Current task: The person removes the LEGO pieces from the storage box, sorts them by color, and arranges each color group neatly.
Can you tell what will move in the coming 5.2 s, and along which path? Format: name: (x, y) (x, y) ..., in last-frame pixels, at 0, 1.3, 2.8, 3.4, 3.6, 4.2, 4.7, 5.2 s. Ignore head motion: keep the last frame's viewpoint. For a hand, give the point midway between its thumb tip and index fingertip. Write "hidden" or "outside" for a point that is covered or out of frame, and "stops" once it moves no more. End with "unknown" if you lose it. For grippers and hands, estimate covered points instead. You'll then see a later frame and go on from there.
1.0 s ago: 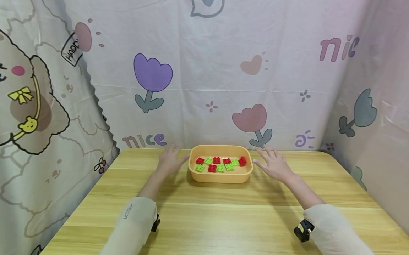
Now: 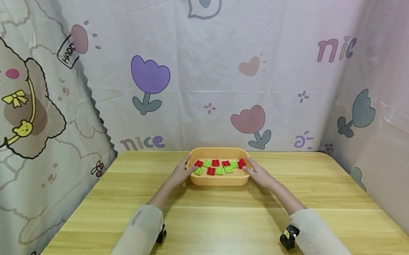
orange plastic storage box: (219, 167) (220, 172) (222, 177) (222, 179) (223, 180) (223, 183) stops
left hand: (189, 162) (189, 167) (189, 172) (189, 174) (189, 175) (189, 178) stops
right hand: (242, 163) (244, 167) (248, 173) (249, 175) (249, 176) (250, 179) (251, 182) (251, 182)

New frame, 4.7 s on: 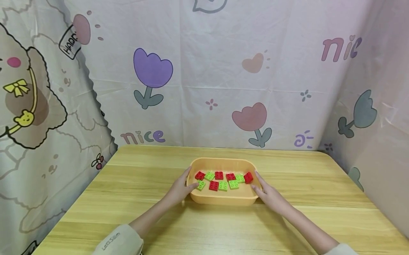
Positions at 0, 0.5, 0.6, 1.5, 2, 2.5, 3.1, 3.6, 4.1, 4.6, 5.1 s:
red LEGO brick: (214, 186) (214, 186) (214, 186) (214, 186) (214, 186) (211, 183) (211, 184) (209, 180) (210, 178) (201, 179) (193, 188)
right hand: (251, 179) (251, 179) (251, 179) (212, 175) (210, 183) (210, 188) (210, 188) (211, 184) (210, 181) (208, 184) (202, 192)

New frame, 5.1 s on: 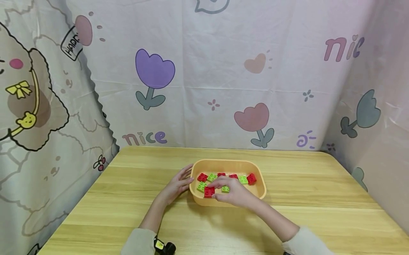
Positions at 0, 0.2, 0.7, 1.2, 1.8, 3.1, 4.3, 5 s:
red LEGO brick: (210, 192) (207, 196) (200, 208) (194, 216) (192, 219) stops
right hand: (206, 193) (203, 198) (195, 209) (190, 218) (187, 221) (187, 224) (187, 222) (187, 215)

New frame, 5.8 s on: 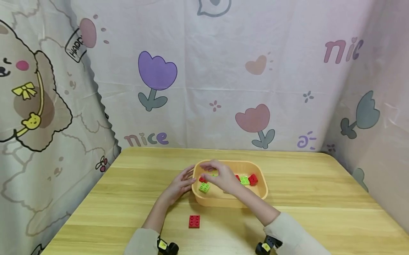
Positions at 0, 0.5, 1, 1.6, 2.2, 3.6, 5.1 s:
red LEGO brick: (203, 179) (203, 179) (203, 179) (204, 178) (205, 178) (204, 179) (211, 188)
right hand: (197, 173) (198, 172) (200, 178) (200, 179) (201, 179) (201, 180) (208, 191)

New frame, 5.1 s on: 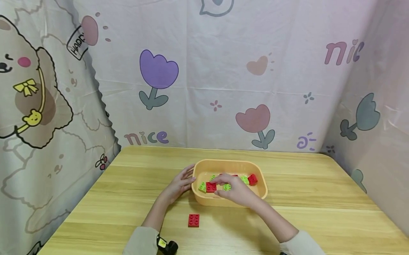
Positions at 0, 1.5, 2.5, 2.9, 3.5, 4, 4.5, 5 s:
red LEGO brick: (211, 187) (211, 219) stops
right hand: (208, 190) (209, 222) (208, 224) (207, 223) (208, 219) (217, 199) (217, 174) (219, 171)

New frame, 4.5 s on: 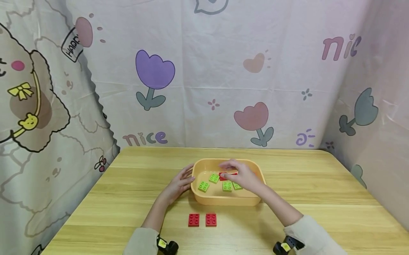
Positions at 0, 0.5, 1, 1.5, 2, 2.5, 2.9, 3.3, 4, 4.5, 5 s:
red LEGO brick: (223, 176) (223, 176) (223, 176) (223, 177) (223, 177) (222, 175) (220, 173) (221, 176) (225, 190) (227, 206) (228, 214)
right hand: (216, 173) (218, 170) (219, 175) (220, 179) (220, 179) (219, 177) (218, 175) (217, 179) (222, 192) (225, 209) (226, 218)

